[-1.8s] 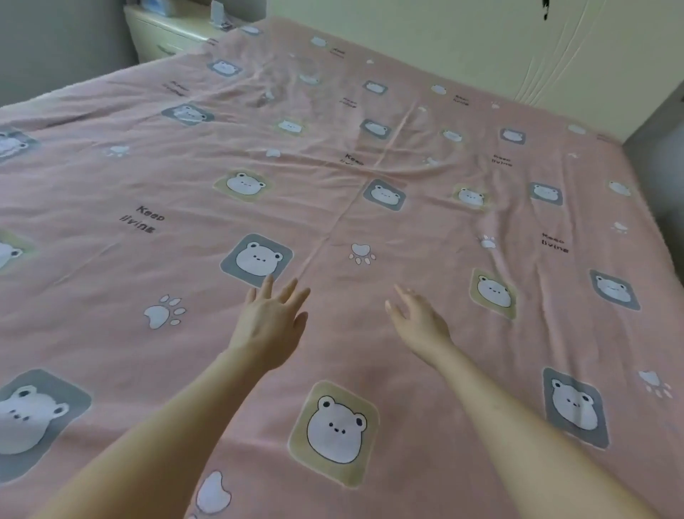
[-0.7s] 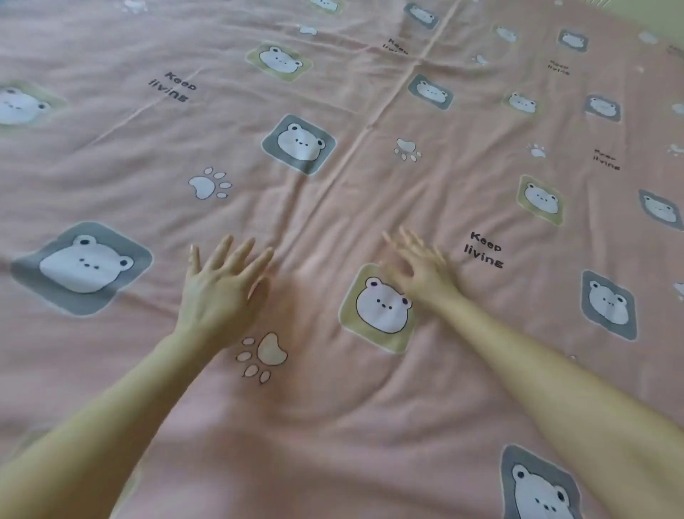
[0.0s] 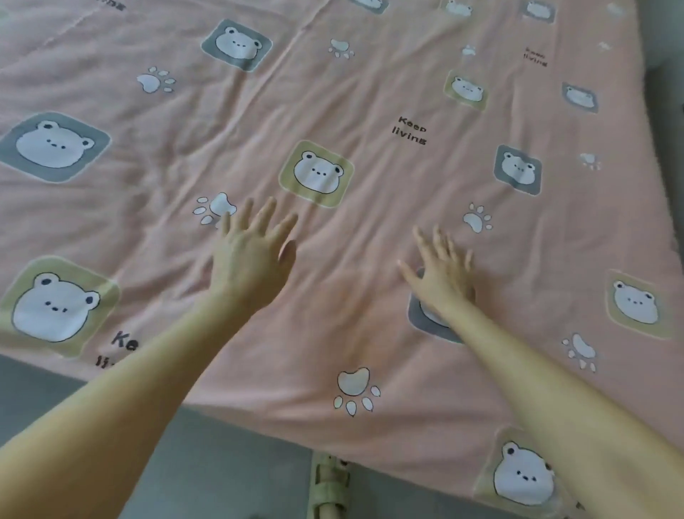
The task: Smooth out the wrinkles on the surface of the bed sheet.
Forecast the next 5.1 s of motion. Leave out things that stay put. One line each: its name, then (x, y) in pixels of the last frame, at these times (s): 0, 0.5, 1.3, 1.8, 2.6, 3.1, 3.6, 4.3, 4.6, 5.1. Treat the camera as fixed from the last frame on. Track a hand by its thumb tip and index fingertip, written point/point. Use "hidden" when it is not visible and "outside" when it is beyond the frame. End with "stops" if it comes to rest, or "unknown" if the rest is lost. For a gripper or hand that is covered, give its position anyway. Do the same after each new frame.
pink bear-print bed sheet: (321, 161) (403, 200) (347, 8) (276, 11) (204, 32) (19, 71) (83, 108) (96, 160) (42, 191) outside
left hand: (292, 241)/(289, 221) (383, 343)/(369, 323) (306, 130)/(299, 119) (222, 91)/(221, 83) (151, 110)/(145, 95) outside (42, 221)/(29, 189) (89, 352)/(103, 341) (99, 360)/(101, 358) outside/(13, 363)
right hand: (399, 260)/(416, 230) (557, 361)/(587, 345) (433, 135)/(440, 118) (300, 57)/(316, 41) (176, 90)/(185, 74) outside (179, 164)/(202, 142) (82, 338)/(99, 349) (75, 337)/(107, 332) (73, 366)/(94, 350)

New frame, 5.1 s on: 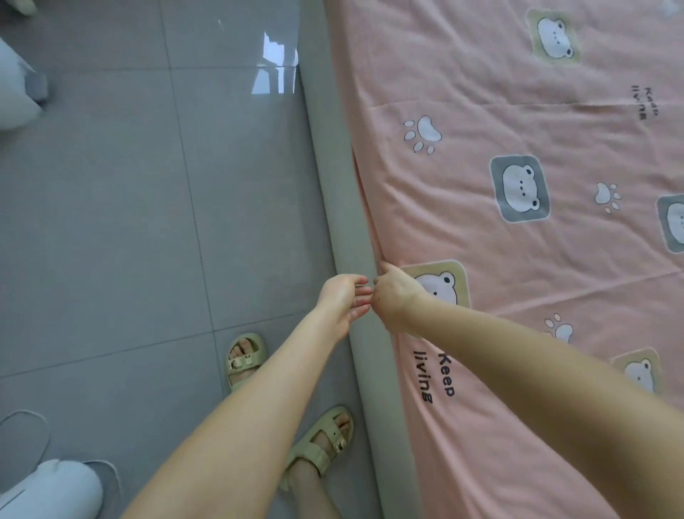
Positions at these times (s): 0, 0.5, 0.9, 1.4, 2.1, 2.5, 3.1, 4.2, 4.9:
pink bear-print bed sheet: (534, 225) (573, 71) (640, 304) (640, 304) (640, 304) (640, 304) (640, 304) outside outside
left hand: (362, 281)/(367, 281) (337, 109)/(344, 99) outside outside outside outside outside outside outside
right hand: (383, 315)/(392, 313) (428, 140)/(451, 129) (514, 5)/(522, 7) outside outside outside outside outside outside

